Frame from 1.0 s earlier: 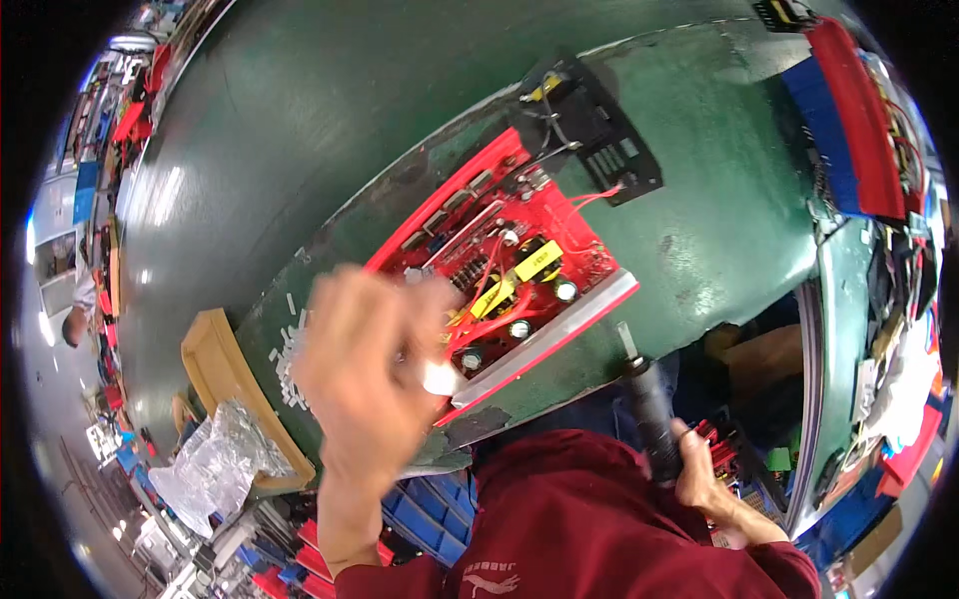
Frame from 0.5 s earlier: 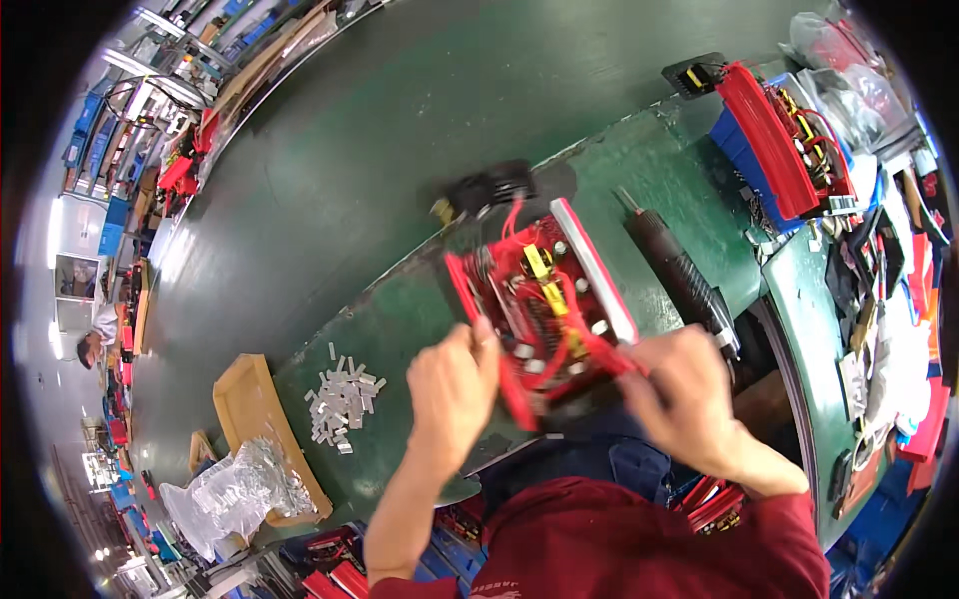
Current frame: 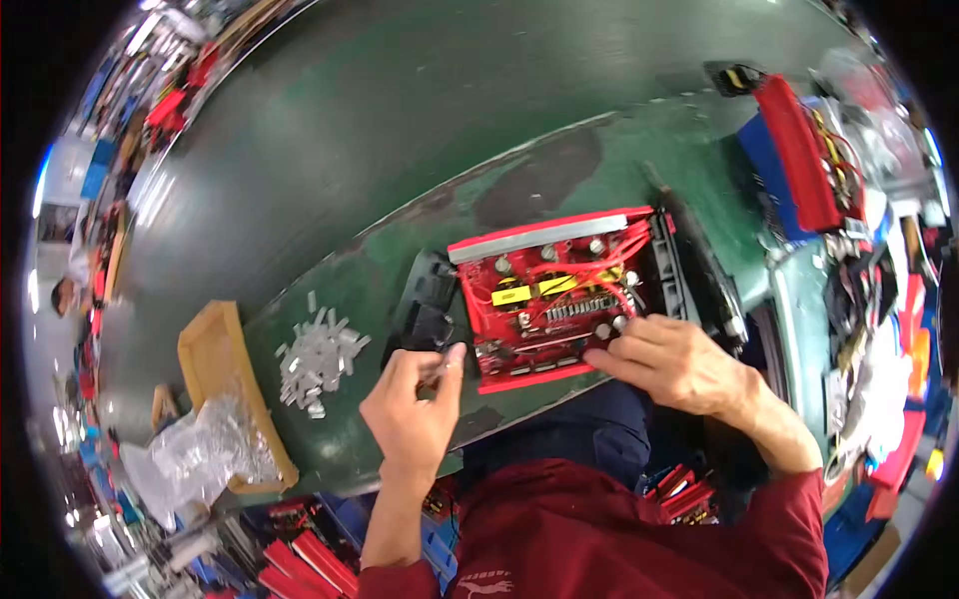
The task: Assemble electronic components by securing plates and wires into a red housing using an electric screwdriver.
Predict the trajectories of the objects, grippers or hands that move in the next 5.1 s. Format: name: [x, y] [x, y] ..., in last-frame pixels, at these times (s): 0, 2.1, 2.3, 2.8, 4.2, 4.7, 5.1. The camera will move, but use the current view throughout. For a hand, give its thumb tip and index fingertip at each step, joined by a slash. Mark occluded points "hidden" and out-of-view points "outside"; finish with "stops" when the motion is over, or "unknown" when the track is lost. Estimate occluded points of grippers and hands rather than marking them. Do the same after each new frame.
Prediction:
red housing with circuit board and wired end panel: [562, 297] [460, 330] [460, 337] [451, 322] stops
clear plastic bag of metal plates: [168, 472] [166, 470] [187, 429] [185, 453] [177, 448] [172, 449] [172, 456]
left hand: [452, 354]/[435, 364] [145, 481]/[150, 479] [165, 467]/[164, 468] [168, 441]/[165, 439] [172, 490]/[176, 479] [197, 469]/[192, 467] [188, 468]/[187, 463]
right hand: [631, 378]/[593, 351] [492, 412]/[470, 419] [485, 422]/[462, 428] [430, 422]/[404, 424] [181, 440]/[181, 432] [185, 475]/[170, 436] [183, 473]/[177, 448]

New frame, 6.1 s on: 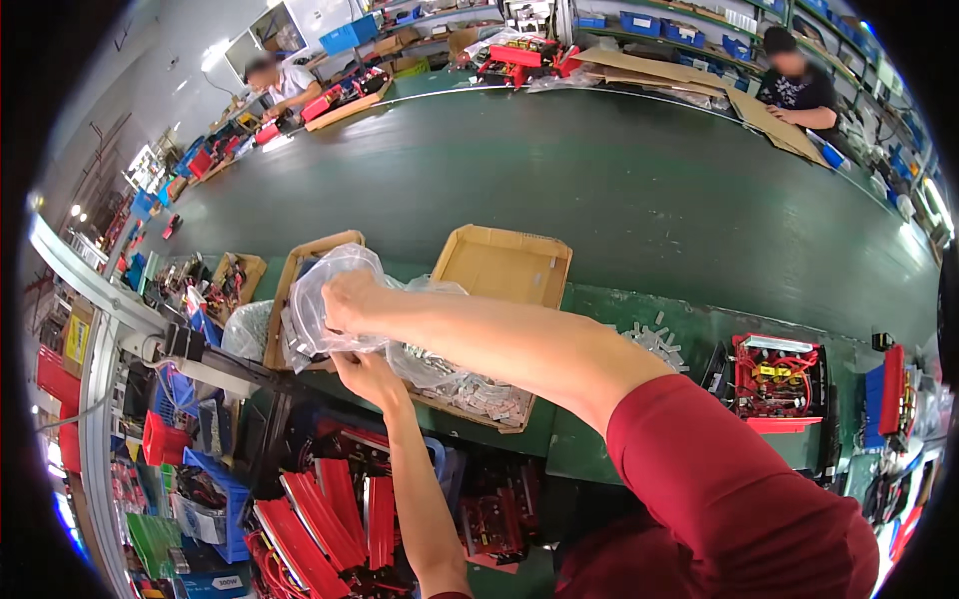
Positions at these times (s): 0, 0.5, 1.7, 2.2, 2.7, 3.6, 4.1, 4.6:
metal tweezers: hidden hidden hidden [602, 392] [603, 406] [584, 393] [595, 396] [677, 398]
handful of small metal plates: hidden [327, 302] [674, 306] [625, 336] [620, 359] stops
small metal plate: hidden hidden hidden hidden hidden hidden [651, 353] [718, 421]
left hand: [347, 339]/[333, 330] [341, 357]/[324, 344] [637, 371]/[642, 351] [611, 377]/[620, 355] [605, 381]/[610, 373] [611, 389]/[600, 375] [610, 398]/[605, 389] [685, 401]/[677, 390]
right hand: [323, 321]/[333, 312] [301, 299]/[322, 296] [659, 280]/[652, 299] [615, 325]/[613, 322] [613, 341]/[597, 331] [653, 339]/[643, 326] [657, 363]/[662, 352] [732, 424]/[735, 413]

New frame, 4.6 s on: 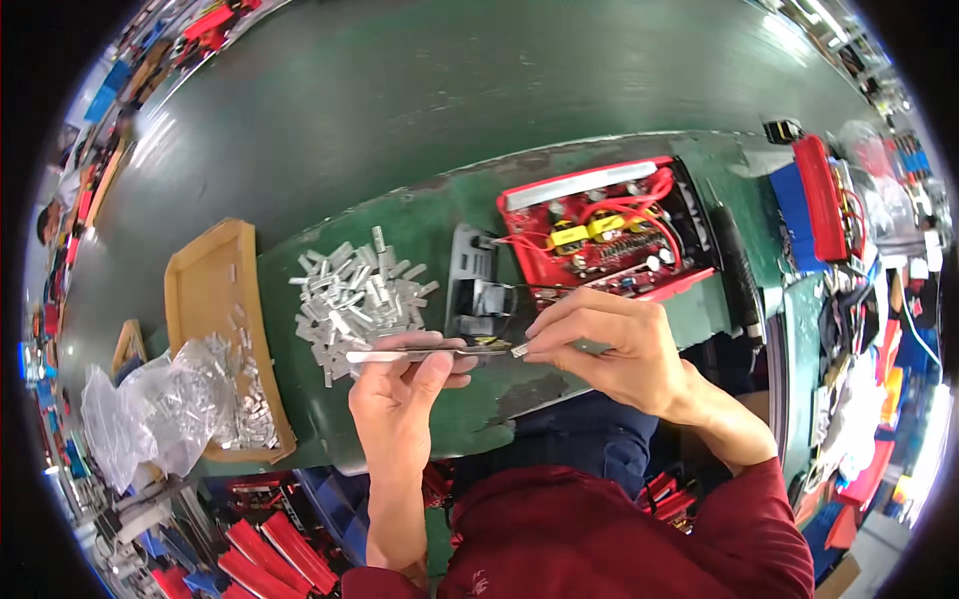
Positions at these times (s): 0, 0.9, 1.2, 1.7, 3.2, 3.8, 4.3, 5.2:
black electric screwdriver: [736, 270] [736, 270] [724, 276] [607, 405] [623, 419] [626, 415] [686, 399] [727, 252]
metal tweezers: [424, 352] [512, 338] [521, 311] [529, 274] [573, 330] [628, 369] [599, 360] [532, 339]
small metal plate: [523, 349] [594, 340] [592, 295] hidden [635, 288] [630, 292] hidden hidden
left hand: [434, 356]/[427, 334] [538, 336]/[523, 324] [546, 306]/[535, 293] [542, 269]/[528, 255] [585, 323]/[599, 302] [591, 338]/[607, 297] [404, 250]/[387, 238] [512, 364]/[505, 315]
right hand: [538, 358]/[532, 346] [704, 310]/[725, 285] [715, 321]/[741, 290] [606, 456]/[613, 423] [663, 426]/[601, 454] [661, 426]/[610, 447] [714, 415]/[666, 411] [605, 378]/[601, 336]

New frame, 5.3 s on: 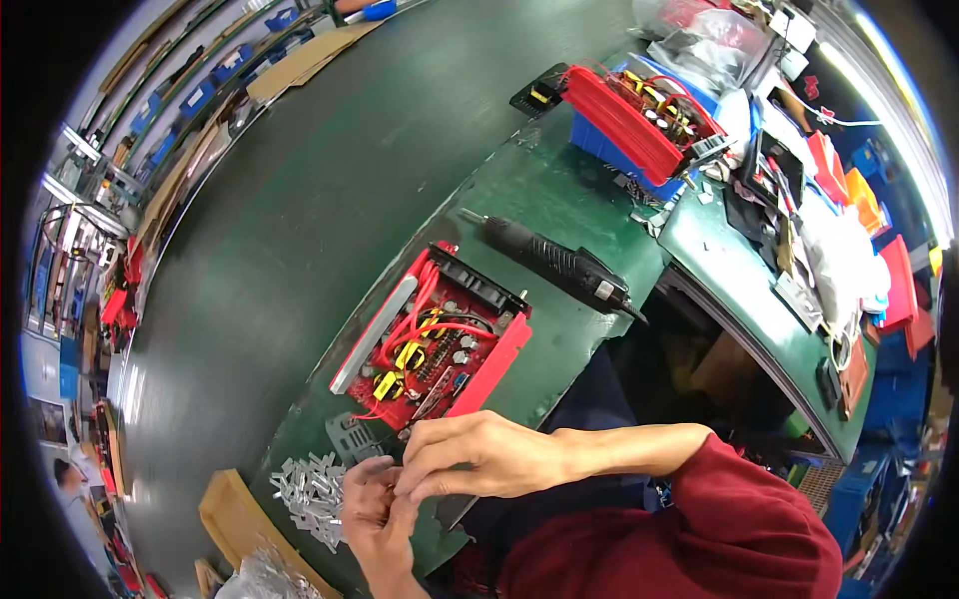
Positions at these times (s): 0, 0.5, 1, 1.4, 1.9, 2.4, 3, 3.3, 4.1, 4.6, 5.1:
black electric screwdriver: [557, 264] [557, 264] [557, 264] [557, 264] [580, 343] [507, 489] [509, 479] [513, 481] [532, 482] [537, 482] [545, 487]
metal tweezers: [378, 476] [394, 452] [391, 451] [390, 451] [383, 460] [351, 457] [352, 454] [352, 454] [388, 458] [445, 461] [450, 464]
small metal plate: [411, 453] [467, 412] [455, 421] [452, 418] [421, 421] hidden hidden hidden [426, 421] hidden hidden
left hand: [401, 481]/[388, 456] [403, 449]/[393, 434] [396, 448]/[389, 438] [395, 450]/[387, 440] [378, 458]/[368, 451] [360, 445]/[348, 440] [361, 443]/[347, 439] [362, 441]/[348, 437] [393, 456]/[385, 451] [436, 455]/[424, 423] [432, 448]/[421, 421]
right hand: [424, 501]/[400, 490] [478, 409]/[470, 398] [467, 420]/[458, 407] [473, 406]/[465, 390] [599, 398]/[606, 353] [550, 527]/[533, 482] [551, 484]/[528, 479] [557, 488]/[534, 477] [564, 466]/[536, 508] [580, 471]/[551, 505] [569, 464]/[532, 516]

